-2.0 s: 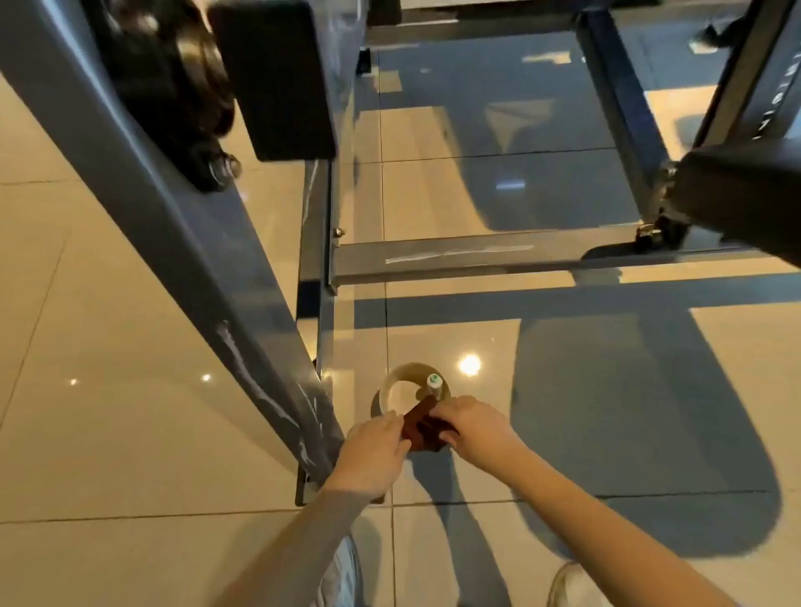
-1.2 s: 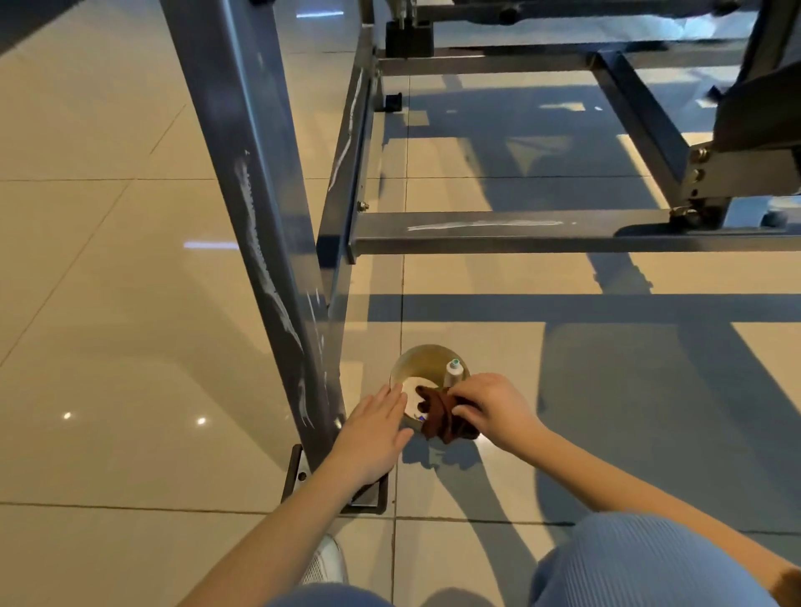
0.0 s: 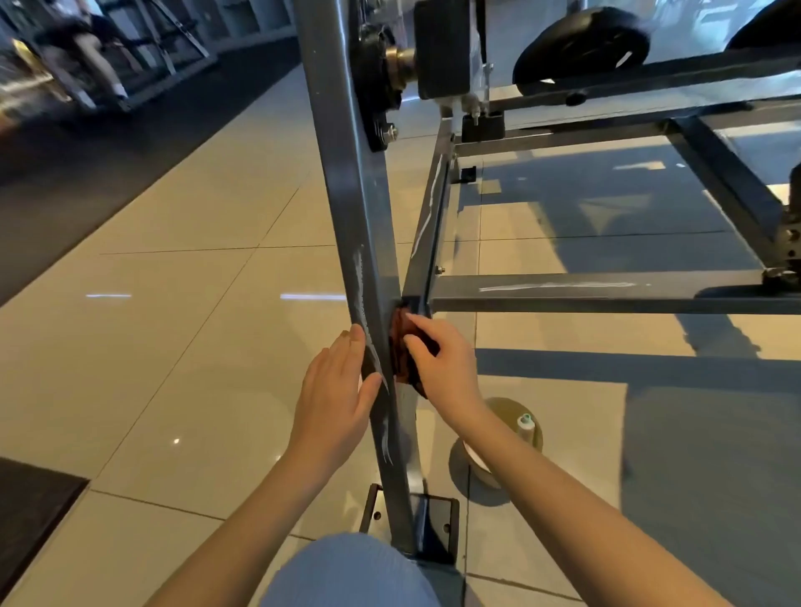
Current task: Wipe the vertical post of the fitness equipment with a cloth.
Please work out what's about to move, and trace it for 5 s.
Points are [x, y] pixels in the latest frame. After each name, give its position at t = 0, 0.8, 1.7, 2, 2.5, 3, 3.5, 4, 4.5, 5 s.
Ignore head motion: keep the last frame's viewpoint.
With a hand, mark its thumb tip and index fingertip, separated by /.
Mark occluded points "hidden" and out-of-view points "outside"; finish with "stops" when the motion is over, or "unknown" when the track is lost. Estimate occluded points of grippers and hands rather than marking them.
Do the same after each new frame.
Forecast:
dark reddish-brown cloth: [405, 348] [410, 379] [402, 366] [410, 370] [382, 247] [391, 214] [379, 208] [390, 234] [391, 252] [391, 276]
left hand: [378, 368]/[361, 324] [373, 364]/[354, 323] [382, 363]/[356, 312] [382, 364]/[357, 314] [376, 310]/[347, 257] [373, 273]/[357, 222] [371, 270]/[358, 221] [370, 273]/[358, 223] [376, 269]/[363, 219] [370, 307]/[357, 259]
right hand: [409, 333]/[406, 312] [408, 366]/[403, 351] [403, 349]/[397, 336] [408, 353]/[404, 343] [390, 238]/[384, 210] [394, 187]/[391, 170] [383, 198]/[384, 167] [390, 209]/[386, 193] [389, 231]/[382, 211] [389, 260]/[387, 229]

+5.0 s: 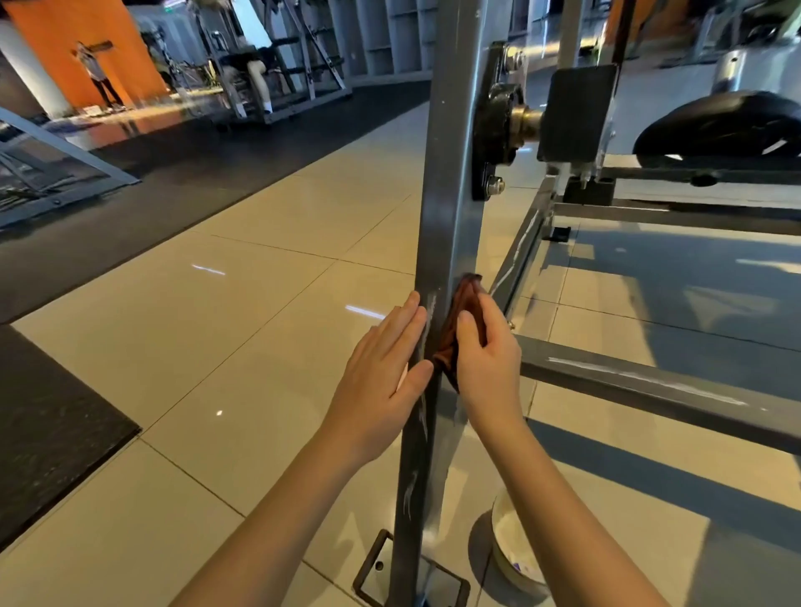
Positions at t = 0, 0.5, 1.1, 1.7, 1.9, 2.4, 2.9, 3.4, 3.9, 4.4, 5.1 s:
dark reddish-brown cloth: [461, 328] [455, 378] [450, 431] [450, 416] [452, 440] [443, 443] [445, 497] [441, 502] [441, 482] [443, 482] [452, 352]
left hand: [432, 356]/[432, 305] [430, 382]/[431, 325] [423, 407]/[424, 352] [434, 420]/[427, 360] [432, 427]/[427, 369] [428, 445]/[425, 390] [432, 455]/[426, 399] [431, 461]/[426, 404] [424, 476]/[418, 420] [422, 483]/[415, 425] [435, 434]/[417, 377]
right hand: [463, 311]/[469, 280] [459, 374]/[463, 346] [455, 415]/[459, 389] [455, 412]/[462, 381] [454, 429]/[459, 400] [447, 441]/[451, 413] [444, 486]/[445, 463] [444, 479]/[445, 454] [440, 474]/[448, 453] [444, 476]/[446, 458] [447, 356]/[457, 330]

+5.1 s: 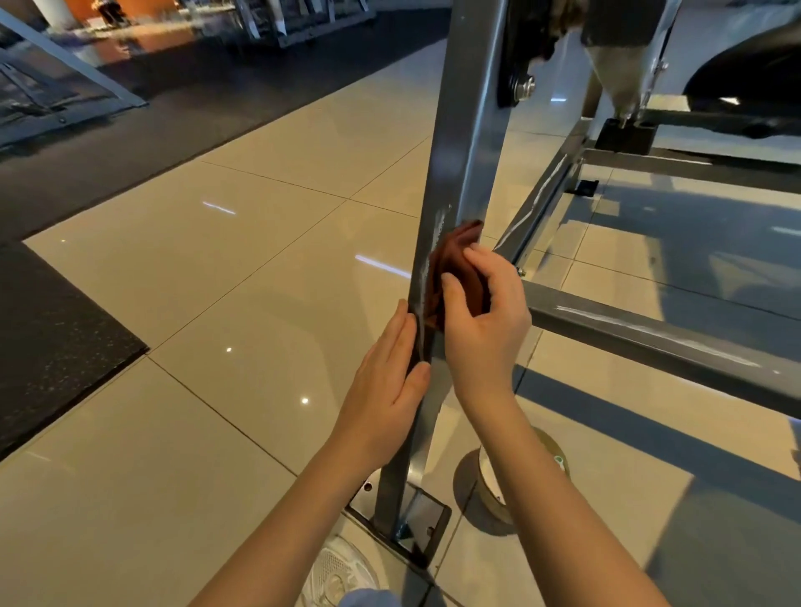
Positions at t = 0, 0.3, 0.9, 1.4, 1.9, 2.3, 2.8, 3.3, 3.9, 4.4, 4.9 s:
dark reddish-brown cloth: [456, 273] [432, 236] [430, 200] [424, 250] [430, 187] [432, 186] [415, 278] [417, 277] [416, 310] [413, 324] [415, 285]
left hand: [429, 355]/[416, 298] [428, 353]/[409, 298] [429, 326]/[408, 297] [422, 321]/[408, 304] [419, 327]/[395, 302] [420, 338]/[394, 312] [420, 345]/[393, 319] [415, 362]/[389, 336] [415, 372]/[390, 346] [412, 373]/[389, 348] [406, 376]/[388, 351]
right hand: [449, 277]/[463, 250] [431, 262]/[431, 233] [440, 238]/[435, 200] [453, 274]/[433, 243] [445, 211]/[441, 172] [443, 208]/[436, 167] [443, 301]/[414, 266] [440, 290]/[423, 254] [449, 333]/[419, 296] [452, 338]/[414, 308] [455, 311]/[420, 268]

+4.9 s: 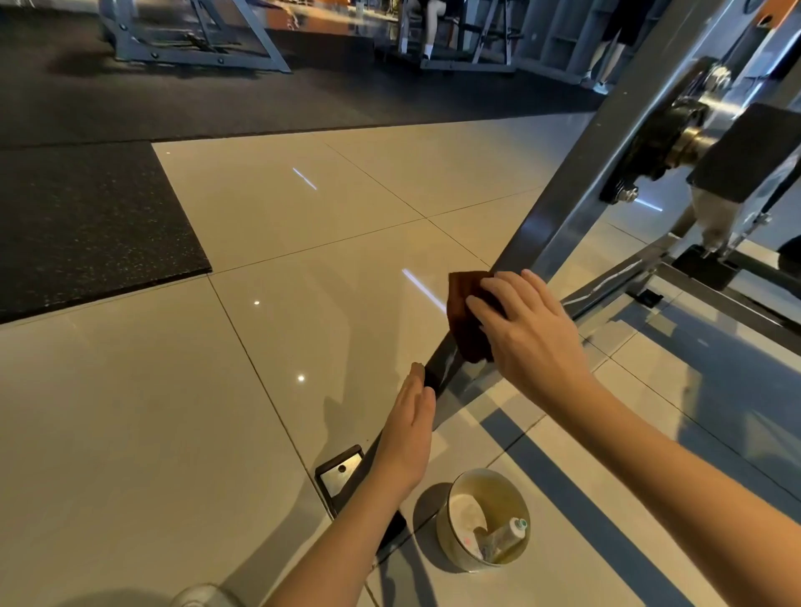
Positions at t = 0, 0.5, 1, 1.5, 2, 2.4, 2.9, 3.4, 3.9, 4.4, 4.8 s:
dark reddish-brown cloth: [469, 314] [459, 356] [449, 361] [451, 365] [442, 368] [427, 393] [418, 397] [413, 407] [412, 403] [432, 384] [418, 394]
left hand: [429, 384]/[420, 358] [455, 373]/[449, 334] [431, 361]/[426, 328] [441, 355]/[424, 325] [438, 363]/[418, 341] [417, 387]/[402, 362] [421, 399]/[396, 374] [417, 405]/[388, 382] [411, 402]/[388, 375] [430, 383]/[407, 355] [414, 388]/[395, 365]
right hand: [492, 350]/[480, 302] [477, 373]/[470, 325] [479, 335]/[485, 312] [481, 343]/[480, 313] [468, 359]/[473, 331] [466, 370]/[464, 333] stops

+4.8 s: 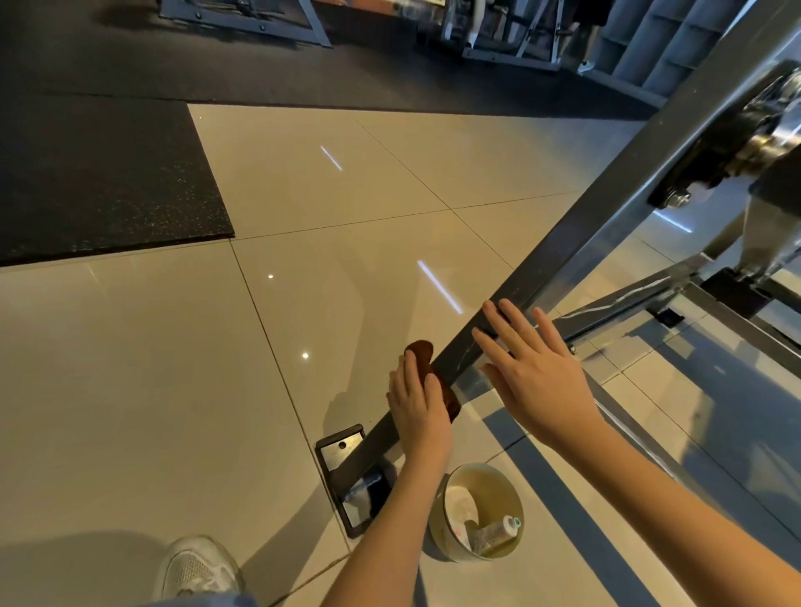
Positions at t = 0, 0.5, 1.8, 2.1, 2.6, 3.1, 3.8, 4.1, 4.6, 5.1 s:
dark reddish-brown cloth: [429, 378] [453, 353] [493, 316] [552, 246] [569, 229] [612, 179] [594, 215] [700, 114] [763, 23] outside
left hand: [426, 370]/[409, 346] [449, 344]/[432, 321] [500, 324]/[477, 286] [562, 251]/[540, 203] [575, 236]/[556, 185] [631, 188]/[609, 132] [610, 239]/[601, 167] [710, 134]/[718, 43] [764, 51]/outside outside
right hand: [479, 356]/[480, 326] [532, 334]/[518, 283] [591, 321]/[562, 253] [609, 306]/[580, 233] [626, 281]/[602, 211] [625, 230]/[642, 171] [743, 164]/[760, 126] [759, 156]/[787, 102] [798, 120]/outside outside

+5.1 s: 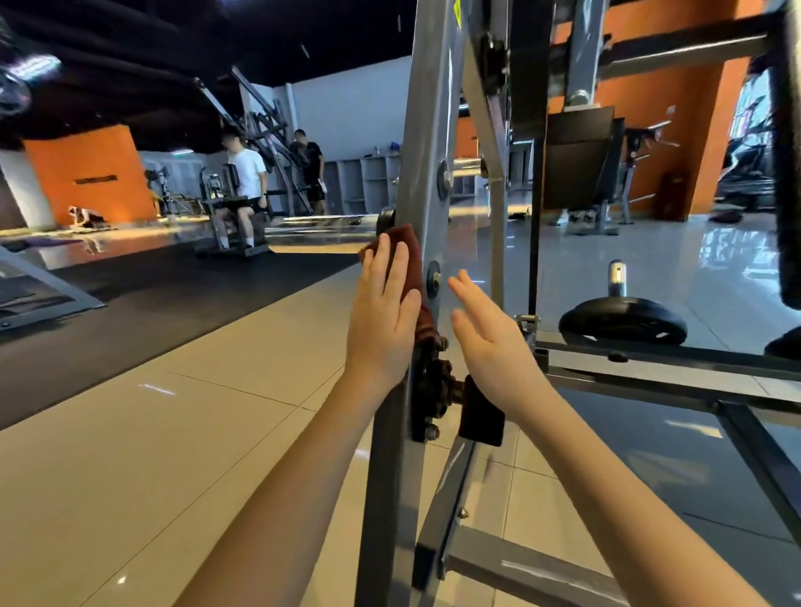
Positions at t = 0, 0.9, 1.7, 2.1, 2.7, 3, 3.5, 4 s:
dark reddish-brown cloth: [405, 280] [410, 207] [416, 196] [418, 157] [427, 89] [428, 105] [432, 72] outside
left hand: [409, 288]/[397, 241] [415, 205]/[411, 161] [424, 201]/[417, 150] [425, 155]/[416, 107] [430, 83]/[422, 41] [433, 105]/[428, 61] [433, 65]/[424, 26] outside
right hand: [451, 309]/[449, 269] [438, 256]/[434, 237] [445, 190]/[450, 161] [446, 189]/[449, 160] [445, 190]/[450, 159] [445, 190]/[450, 159] [458, 160]/[457, 133] [461, 48]/[447, 48]

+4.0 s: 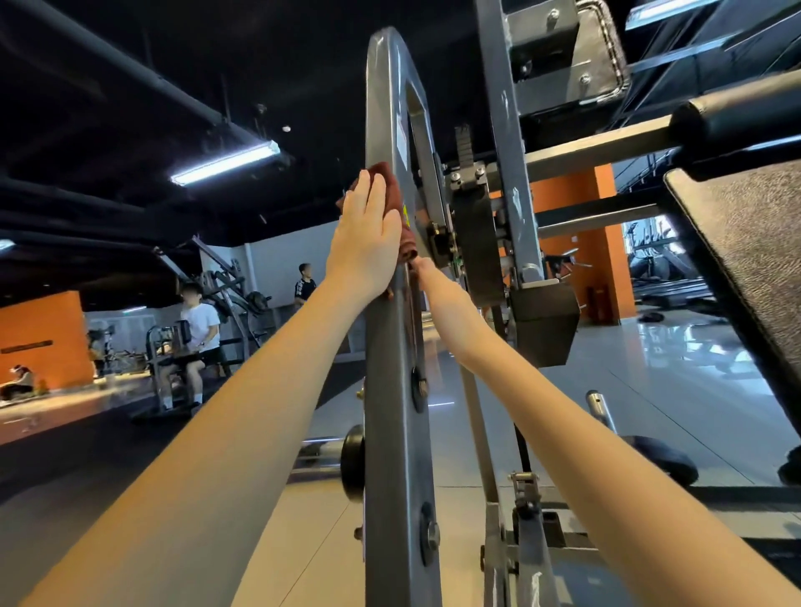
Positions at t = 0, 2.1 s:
dark reddish-brown cloth: [386, 213] [393, 241]
left hand: [386, 204]/[373, 173] [388, 241]/[383, 200]
right hand: [417, 256]/[402, 251] [410, 243]/[380, 251]

